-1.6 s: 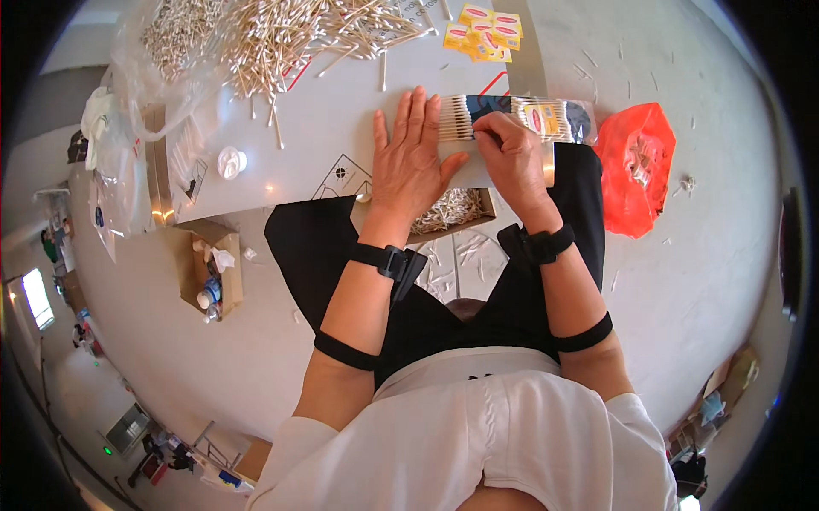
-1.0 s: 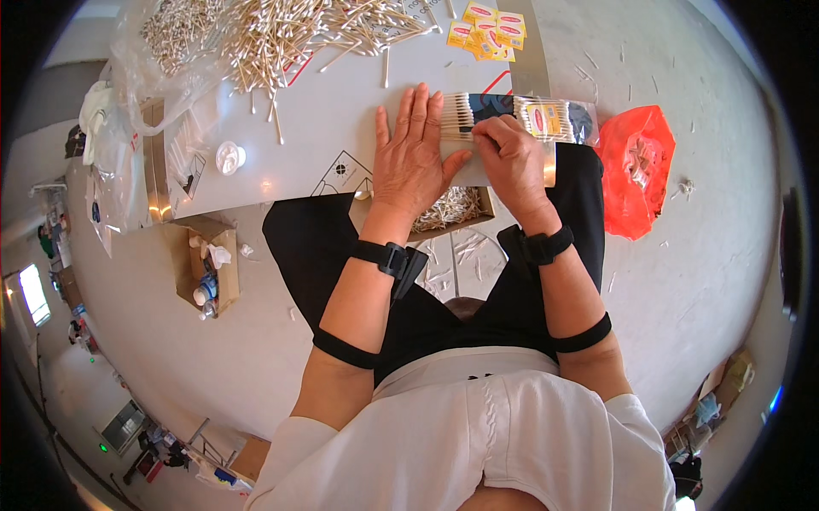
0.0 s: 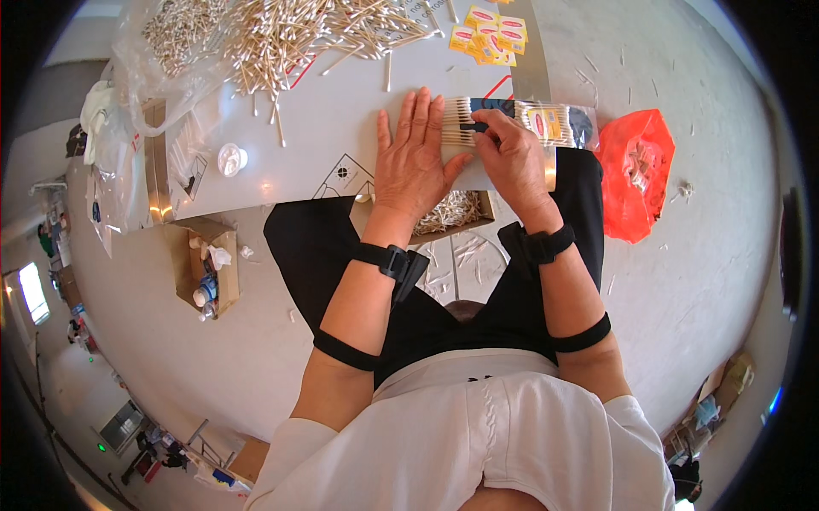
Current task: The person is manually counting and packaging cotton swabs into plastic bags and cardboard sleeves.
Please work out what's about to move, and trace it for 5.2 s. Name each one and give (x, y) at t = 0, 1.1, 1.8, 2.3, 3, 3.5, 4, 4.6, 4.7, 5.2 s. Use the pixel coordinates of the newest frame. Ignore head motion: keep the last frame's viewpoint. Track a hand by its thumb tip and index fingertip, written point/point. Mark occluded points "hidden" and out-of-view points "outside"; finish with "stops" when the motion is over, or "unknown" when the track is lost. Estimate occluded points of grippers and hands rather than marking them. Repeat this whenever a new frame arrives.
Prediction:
bunch of cotton swabs: (457, 121) (457, 121) (456, 120) (455, 118) (507, 121) (513, 123) (504, 120) (512, 121) (515, 120) (532, 122)
right hand: (479, 135)/(476, 119) (475, 128)/(474, 111) (474, 135)/(472, 99) (527, 154)/(567, 100) (520, 159)/(555, 104) unknown

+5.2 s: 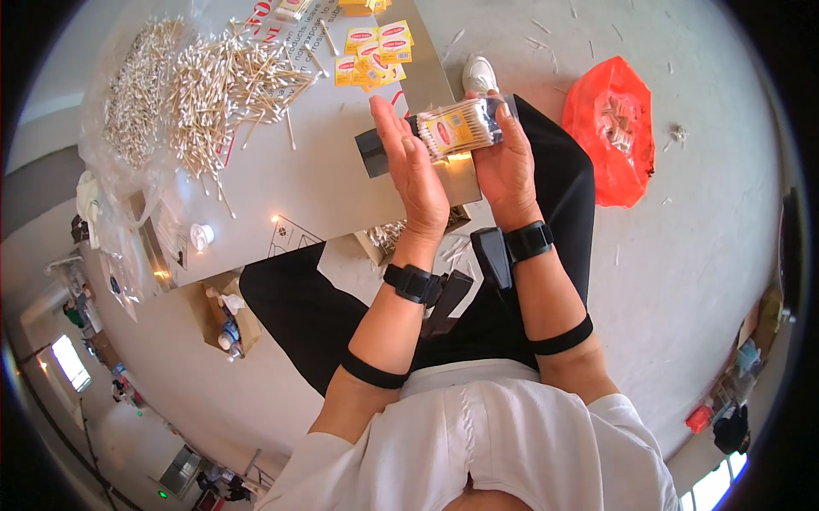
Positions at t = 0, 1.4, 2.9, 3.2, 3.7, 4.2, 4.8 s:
clear swab packet with yellow label: (461, 128) (482, 118) (491, 115) (496, 113) (538, 120) (438, 181) (388, 166)
left hand: (399, 136)/(372, 97) (428, 133)/(417, 87) (432, 140)/(416, 91) (423, 128)/(420, 86) (460, 142)/(451, 103) (418, 208)/(435, 194) (374, 173)/(372, 163)
right hand: (502, 106)/(485, 91) (472, 108)/(475, 84) (476, 108)/(477, 86) (480, 104)/(478, 84) (545, 101)/(527, 92) (431, 145)/(415, 154) (404, 171)/(399, 150)

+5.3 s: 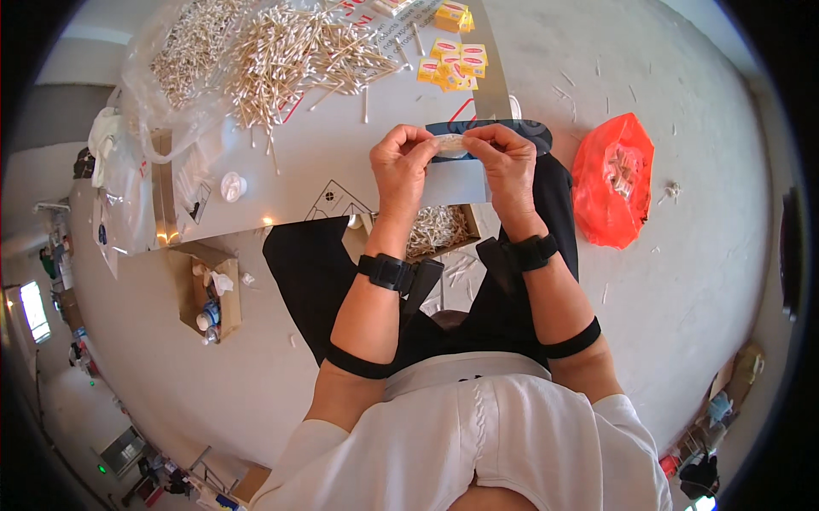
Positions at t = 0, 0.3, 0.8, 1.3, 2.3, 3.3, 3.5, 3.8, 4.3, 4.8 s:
clear swab packet with yellow label: (448, 146) (452, 144) (447, 143) (443, 159) (426, 162) (430, 182) (431, 180) (432, 181) (432, 177) (426, 191)
left hand: (438, 138)/(434, 138) (448, 133)/(443, 135) (437, 138)/(438, 130) (428, 142)/(426, 141) (431, 211)/(434, 162) (415, 181)/(416, 172) (415, 176)/(415, 170) (419, 175)/(417, 172) (416, 175)/(419, 169) (416, 183)/(413, 186)
right hand: (465, 137)/(465, 135) (457, 137)/(459, 135) (463, 142)/(461, 130) (459, 144)/(465, 142) (447, 200)/(451, 194) (452, 172)/(460, 170) (451, 173)/(458, 170) (446, 175)/(445, 168) (445, 174)/(445, 165) (437, 183)/(438, 180)

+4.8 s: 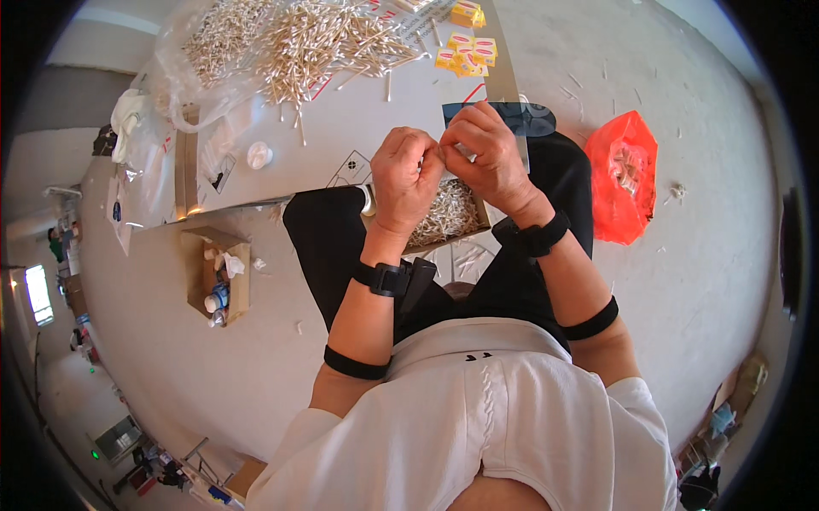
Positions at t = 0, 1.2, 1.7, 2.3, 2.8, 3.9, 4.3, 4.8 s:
clear swab packet with yellow label: (442, 155) (463, 186) (455, 207) (456, 210) (454, 186) (444, 188) (437, 186) (415, 122)
left hand: (432, 148)/(430, 148) (485, 247)/(455, 173) (501, 247)/(489, 213) (498, 244)/(490, 216) (472, 220)/(460, 191) (445, 207)/(445, 182) (441, 199)/(440, 178) (383, 141)/(386, 114)
right hand: (451, 148)/(452, 144) (464, 224)/(458, 207) (458, 228)/(457, 211) (463, 219)/(460, 206) (457, 219)/(457, 209) (467, 209)/(464, 181) (462, 191)/(457, 174) (435, 113)/(433, 105)

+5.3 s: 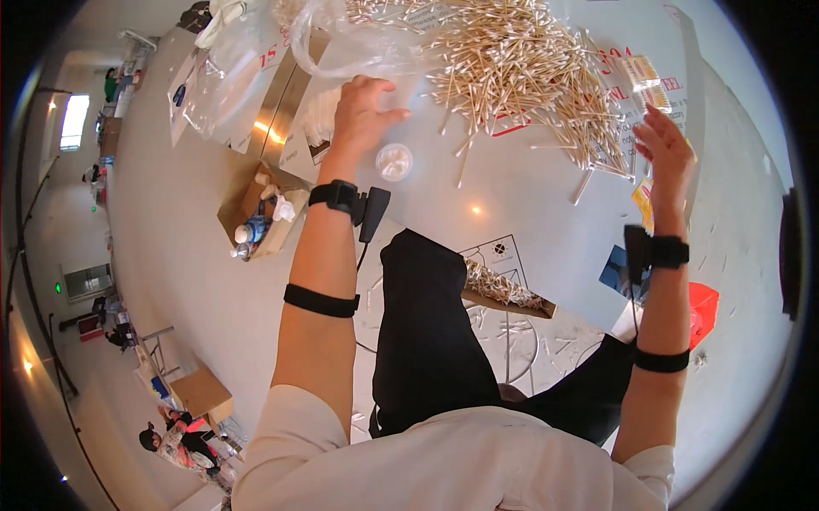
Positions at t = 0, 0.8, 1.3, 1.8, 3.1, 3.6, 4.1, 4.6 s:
small empty clear plastic bag: hidden (400, 96) (414, 97) (432, 101) (540, 266) (587, 293) (634, 297) (641, 318)
left hand: (394, 101)/(391, 88) (394, 98)/(385, 104) (408, 113)/(407, 108) (420, 120)/(415, 120) (546, 235)/(552, 227) (583, 296)/(575, 296) (620, 315)/(611, 316) (633, 333)/(628, 331)
right hand: (644, 124)/(648, 106) (527, 186)/(514, 193) (515, 157)/(502, 174) (480, 78)/(477, 100) (567, 263)/(566, 268) (610, 290)/(617, 287) (627, 319)/(621, 314) (640, 327)/(632, 331)

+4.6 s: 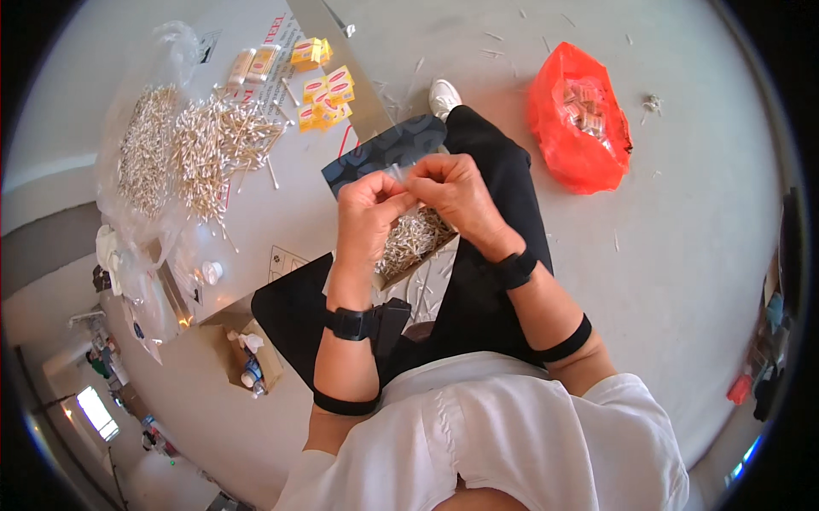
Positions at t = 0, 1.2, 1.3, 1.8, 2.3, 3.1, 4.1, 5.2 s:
small empty clear plastic bag: (401, 176) (434, 94) (436, 93) (446, 91) (446, 99) (451, 96) (443, 113) (423, 135)
left hand: (414, 193)/(406, 197) (412, 90)/(408, 89) (417, 93)/(414, 92) (430, 92)/(429, 91) (434, 103)/(425, 98) (439, 99)/(434, 96) (415, 113)/(418, 104) (375, 127)/(373, 126)
right hand: (407, 183)/(409, 192) (464, 115)/(458, 122) (458, 115)/(452, 123) (453, 106)/(453, 110) (455, 118)/(455, 122) (460, 116)/(461, 118) (444, 134)/(442, 139) (401, 163)/(410, 159)

